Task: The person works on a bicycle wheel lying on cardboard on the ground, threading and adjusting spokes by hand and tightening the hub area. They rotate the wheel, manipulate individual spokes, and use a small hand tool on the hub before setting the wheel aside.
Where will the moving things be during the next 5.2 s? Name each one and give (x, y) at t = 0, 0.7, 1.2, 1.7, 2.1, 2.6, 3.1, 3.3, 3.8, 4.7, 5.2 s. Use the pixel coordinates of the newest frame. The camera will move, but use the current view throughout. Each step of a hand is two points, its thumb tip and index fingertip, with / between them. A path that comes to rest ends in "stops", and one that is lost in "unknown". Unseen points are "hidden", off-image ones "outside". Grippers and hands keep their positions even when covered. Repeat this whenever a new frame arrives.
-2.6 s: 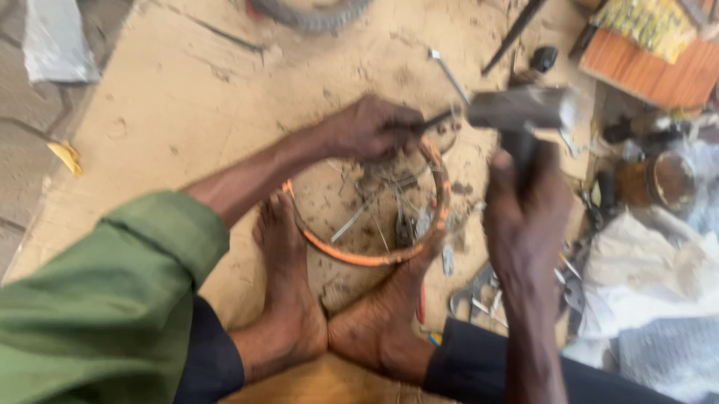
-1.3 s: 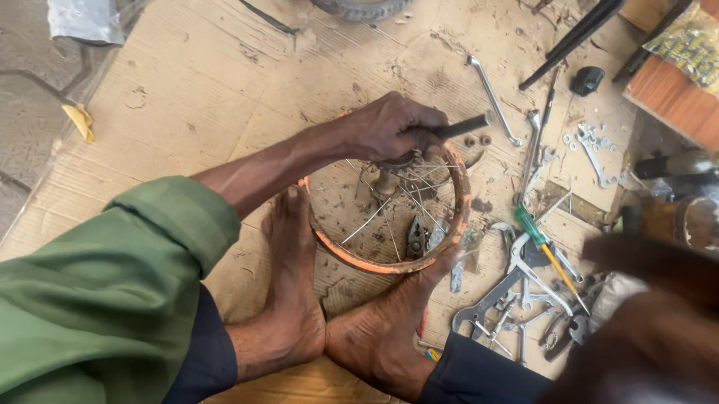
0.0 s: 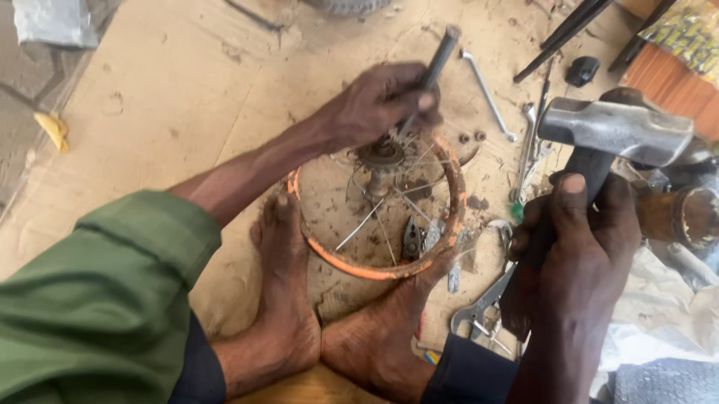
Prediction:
steel hammer with dark handle: (595, 163) (560, 130) outside (647, 89) (608, 134) (521, 95) (517, 104) (516, 108) (606, 123) (554, 139) (535, 144)
dark metal chisel: (429, 79) (429, 117) (429, 113) (430, 110) (428, 97) (429, 122) (427, 117) (428, 117) (430, 111) (424, 120) (388, 78)
left hand: (429, 101)/(426, 110) (423, 129)/(417, 140) (420, 127)/(419, 135) (425, 135)/(420, 127) (423, 113)/(414, 125) (422, 139)/(416, 145) (420, 134)/(416, 138) (420, 135)/(418, 141) (429, 121)/(418, 134) (416, 138)/(413, 144) (400, 97)/(392, 106)
right hand: (571, 171)/(563, 179) (525, 162)/(522, 159) (675, 160)/(660, 157) (609, 126)/(611, 136) (580, 155)/(578, 160) (497, 138)/(504, 140) (710, 199)/(695, 169) (522, 134)/(535, 131) (575, 155)/(573, 156) (588, 166)/(581, 166) (520, 175)/(512, 195)

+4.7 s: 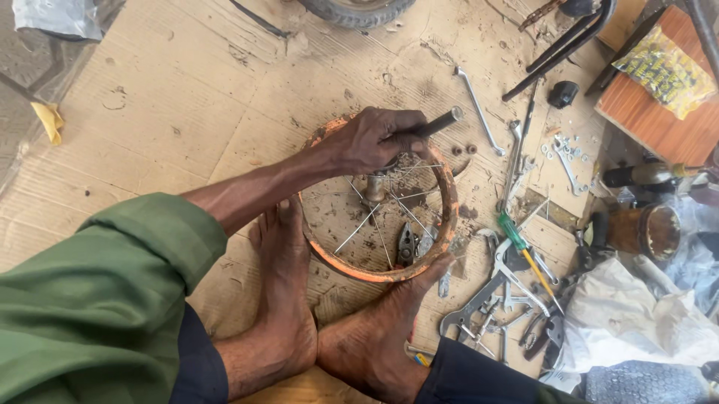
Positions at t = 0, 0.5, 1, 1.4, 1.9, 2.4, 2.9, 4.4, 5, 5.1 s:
steel hammer with dark handle: (558, 152) (537, 156) (544, 151) (506, 113) (663, 219) (549, 174) (486, 222) (508, 260) stops
dark metal chisel: (427, 128) (396, 84) (427, 120) (427, 126) (428, 128) (362, 30) (318, 81) hidden hidden hidden
small orange spoked bicycle wheel: (376, 198) (376, 198) (376, 198) (376, 198) (376, 198) (376, 198) (376, 198) (414, 134) (388, 153) (387, 154)
left hand: (419, 145)/(415, 150) (408, 104)/(398, 112) (427, 137)/(414, 145) (424, 140)/(418, 148) (425, 146)/(414, 149) (360, 63)/(351, 65) (383, 92)/(342, 115) (350, 60)/(349, 68) (321, 89)/(328, 75) (323, 86)/(328, 73)
right hand: (600, 178)/(588, 178) (525, 184)/(515, 203) (534, 174)/(521, 188) (512, 145)/(515, 153) (543, 160)/(542, 167) (551, 192)/(528, 199) (483, 225)/(491, 229) (476, 180)/(477, 173) (329, 112)/(330, 106) (328, 116)/(334, 113)

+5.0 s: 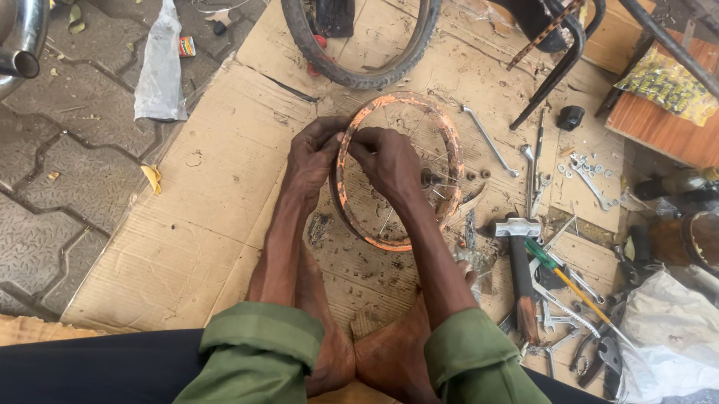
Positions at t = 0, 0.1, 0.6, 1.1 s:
left hand: (343, 133)/(348, 122) (344, 131)/(348, 120) (346, 119)/(350, 113) (337, 100)/(354, 109)
right hand: (350, 149)/(351, 144) (350, 152)/(355, 150) (341, 169)/(343, 159) (568, 309)/(541, 266)

